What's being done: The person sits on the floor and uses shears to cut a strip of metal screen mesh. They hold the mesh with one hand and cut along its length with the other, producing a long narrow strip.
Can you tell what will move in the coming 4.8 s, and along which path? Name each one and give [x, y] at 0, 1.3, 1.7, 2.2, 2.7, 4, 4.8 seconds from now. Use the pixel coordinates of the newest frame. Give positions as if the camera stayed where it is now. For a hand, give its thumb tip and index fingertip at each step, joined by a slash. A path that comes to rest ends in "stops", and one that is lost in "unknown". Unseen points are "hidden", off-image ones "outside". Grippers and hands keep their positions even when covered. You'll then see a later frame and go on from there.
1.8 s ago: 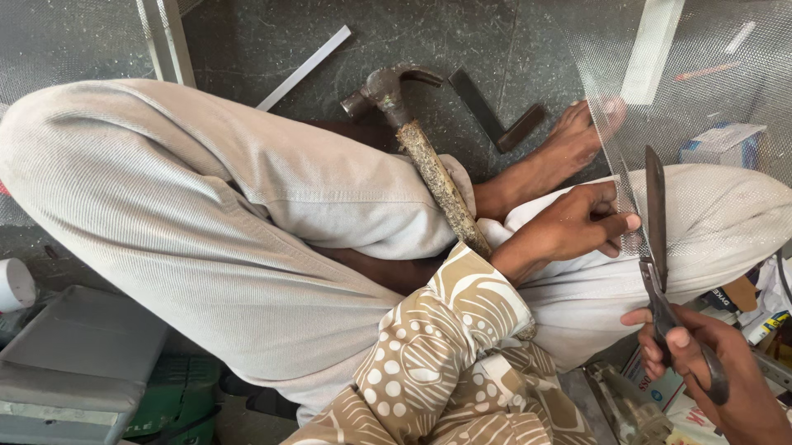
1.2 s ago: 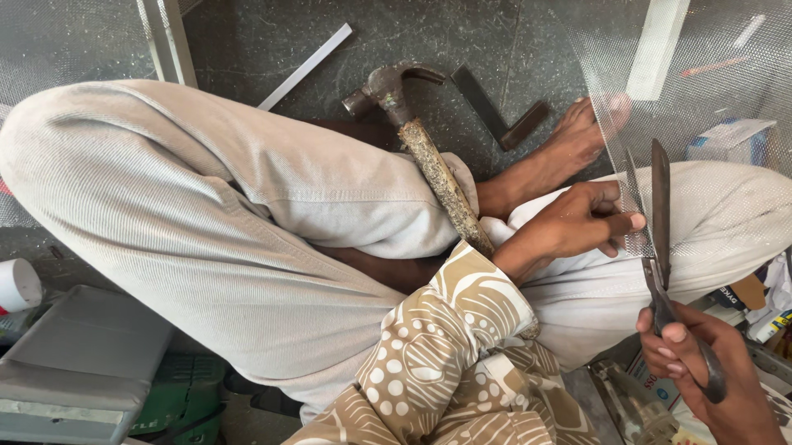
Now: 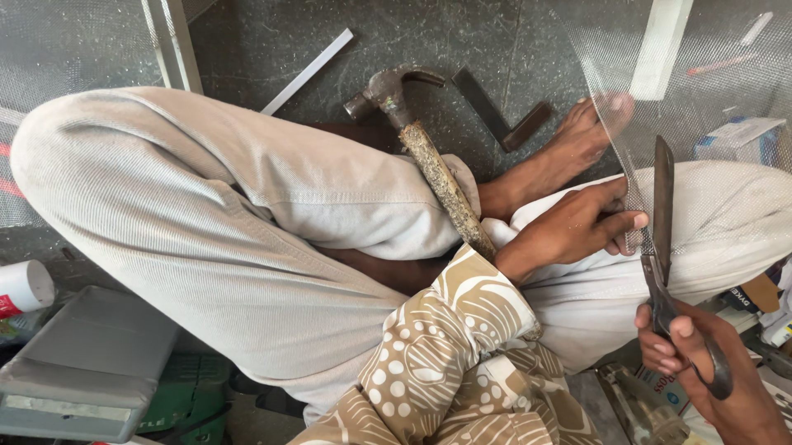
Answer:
large dark metal shears: [656, 269] [636, 265] [632, 264] [631, 265] [629, 265] [532, 323] [492, 321]
metal screen mesh sheet: [691, 124] [675, 121] [672, 123] [666, 129] [663, 129] [590, 53] outside
left hand: [647, 221]/[633, 218] [631, 218]/[633, 208] [628, 214]/[623, 216] [624, 223]/[615, 233] [621, 221]/[612, 232] [669, 95]/[644, 128] [648, 80]/[669, 41]
right hand: [671, 308]/[640, 320] [634, 317]/[621, 327] [657, 303]/[618, 316] [650, 294]/[613, 310] [637, 300]/[618, 317] [522, 374]/[504, 367] [487, 366]/[486, 364]

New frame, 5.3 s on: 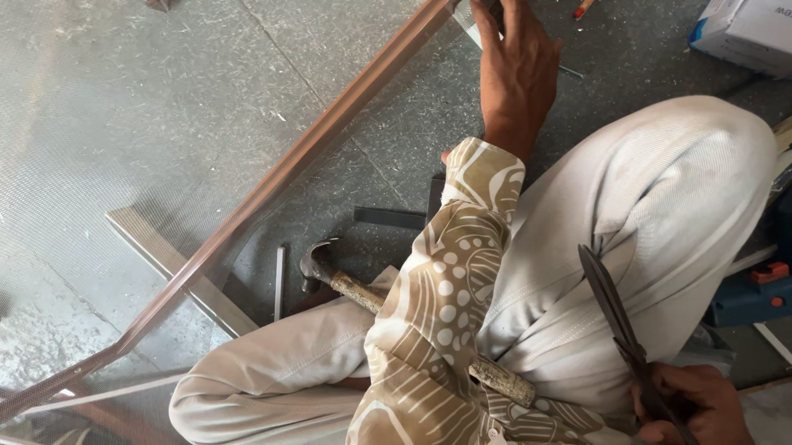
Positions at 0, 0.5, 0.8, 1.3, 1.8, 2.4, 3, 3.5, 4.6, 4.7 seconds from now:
large dark metal shears: [630, 345] [617, 342] [617, 340] [624, 336] [632, 331] [709, 344] outside [772, 311] [713, 331] [726, 315]
metal screen mesh sheet: [346, 74] [341, 68] [342, 63] [358, 47] [429, 42] [461, 116] [441, 190] [490, 157] [515, 204] [510, 206]
left hand: [557, 29]/[512, 6] [567, 19]/outside [574, 30]/[505, 10] [557, 26]/outside outside [537, 208]/[538, 213] [474, 321]/[487, 304] [541, 318]/[546, 315] [570, 350]/[570, 345] [563, 345]/[561, 343]
right hand: [641, 419]/[648, 399] [626, 422]/[634, 396] [631, 417]/[636, 396] [632, 412]/[639, 390] [634, 401]/[640, 376] [671, 406]/[676, 374] outside outside [728, 383]/[739, 393] [765, 378]/[771, 389]

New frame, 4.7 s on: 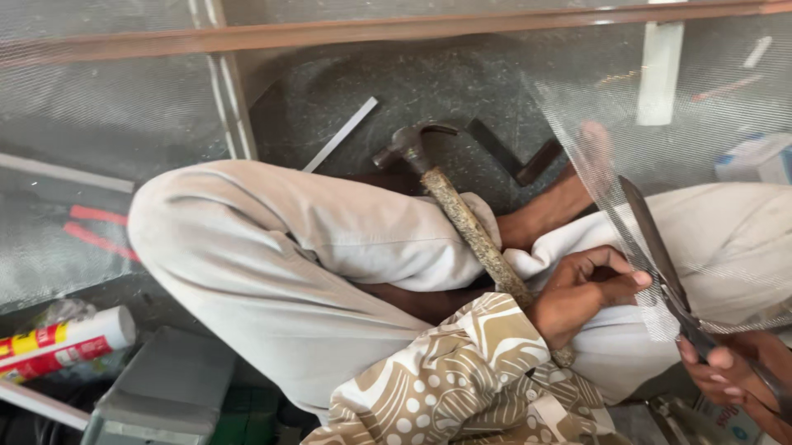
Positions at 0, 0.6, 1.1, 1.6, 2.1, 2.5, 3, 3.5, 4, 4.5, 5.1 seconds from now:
large dark metal shears: [676, 304] [661, 306] [662, 301] [651, 298] [643, 300] [640, 295] [640, 294] [640, 297] [638, 298] [637, 295] [632, 295]
metal screen mesh sheet: [668, 167] [666, 165] [664, 164] [654, 165] [649, 170] [661, 174] [654, 179] stops
left hand: [636, 285]/[630, 284] [630, 282]/[624, 282] [628, 275]/[623, 277] [619, 276]/[614, 279] [612, 258]/[603, 243] [619, 254]/[611, 243] [614, 257]/[607, 245] [614, 264]/[614, 244] [609, 265]/[614, 244] [611, 265]/[613, 250] [604, 270]/[594, 265]
right hand: [697, 342]/[669, 354] [696, 337]/[666, 354] [688, 352]/[666, 346] [675, 353]/[658, 347] [652, 365]/[660, 354] [658, 333]/[642, 342] [673, 356]/[653, 347] [656, 360]/[651, 351] [669, 366]/[654, 352] [658, 363]/[654, 350] [646, 358]/[647, 352]

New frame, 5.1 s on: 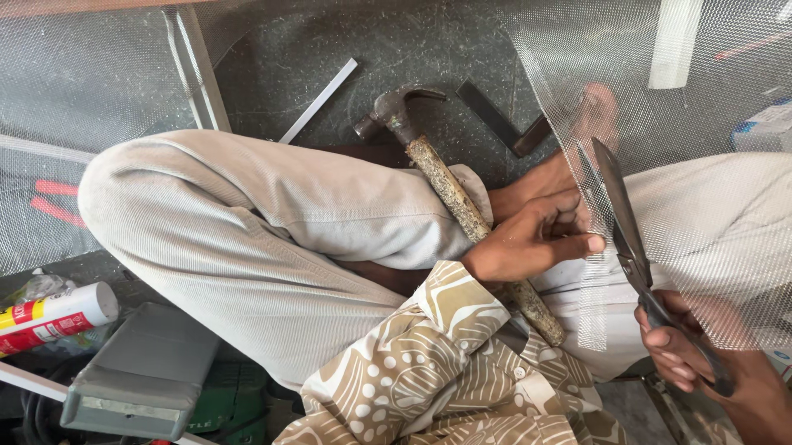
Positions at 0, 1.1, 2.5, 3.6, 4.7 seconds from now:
large dark metal shears: [636, 269] [631, 269] [649, 274] [625, 263] [619, 263]
metal screen mesh sheet: [666, 155] [684, 130] [677, 133] [665, 150] [653, 151]
left hand: [601, 249]/[591, 242] [598, 235]/[603, 226] [610, 241]/[611, 239] [592, 217]/[589, 202] [587, 226]/[589, 206]
right hand: [645, 335]/[647, 329] [638, 325]/[649, 332] [671, 319]/[679, 311] [649, 324]/[644, 325] [627, 329]/[640, 329]

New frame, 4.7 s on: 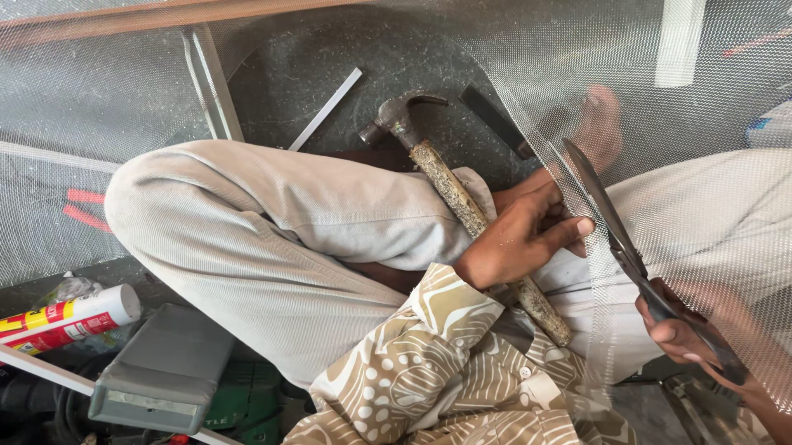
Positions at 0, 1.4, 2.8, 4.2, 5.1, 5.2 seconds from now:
large dark metal shears: [630, 261] [629, 255] [611, 251] [607, 236] stops
left hand: [589, 226]/[592, 204] [587, 232]/[590, 206] [567, 209]/[565, 203] [570, 200]/[573, 183] [567, 203]/[569, 176] [569, 205]/[572, 184]
right hand: [638, 328]/[652, 327] [655, 310]/[656, 318] [631, 306]/[618, 305] [630, 309]/[600, 315] [642, 310]/[611, 287] [644, 313]/[607, 282]

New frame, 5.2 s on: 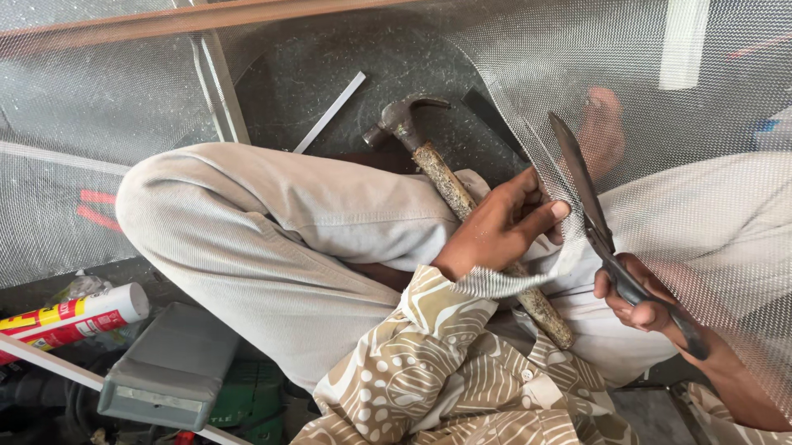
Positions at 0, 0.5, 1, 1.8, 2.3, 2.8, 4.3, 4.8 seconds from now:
large dark metal shears: [600, 241] [597, 241] [594, 243] [585, 246] [568, 250] [558, 242] [555, 236] [558, 233]
metal screen mesh sheet: [650, 148] [641, 151] [643, 152] [637, 150] [629, 153] [626, 154] [616, 155] [615, 150]
left hand: [563, 210]/[565, 189] [564, 213]/[565, 191] [564, 213]/[567, 187] [535, 185]/[536, 170] [523, 202]/[509, 194] [523, 206]/[507, 186] [506, 212]/[512, 177] [501, 212]/[507, 183]
right hand: [639, 317]/[602, 288] [631, 309]/[605, 315] [624, 307]/[597, 312] [618, 283]/[597, 298] [610, 303]/[568, 306] [592, 292]/[551, 269] [599, 304]/[568, 289] [607, 292]/[578, 290]

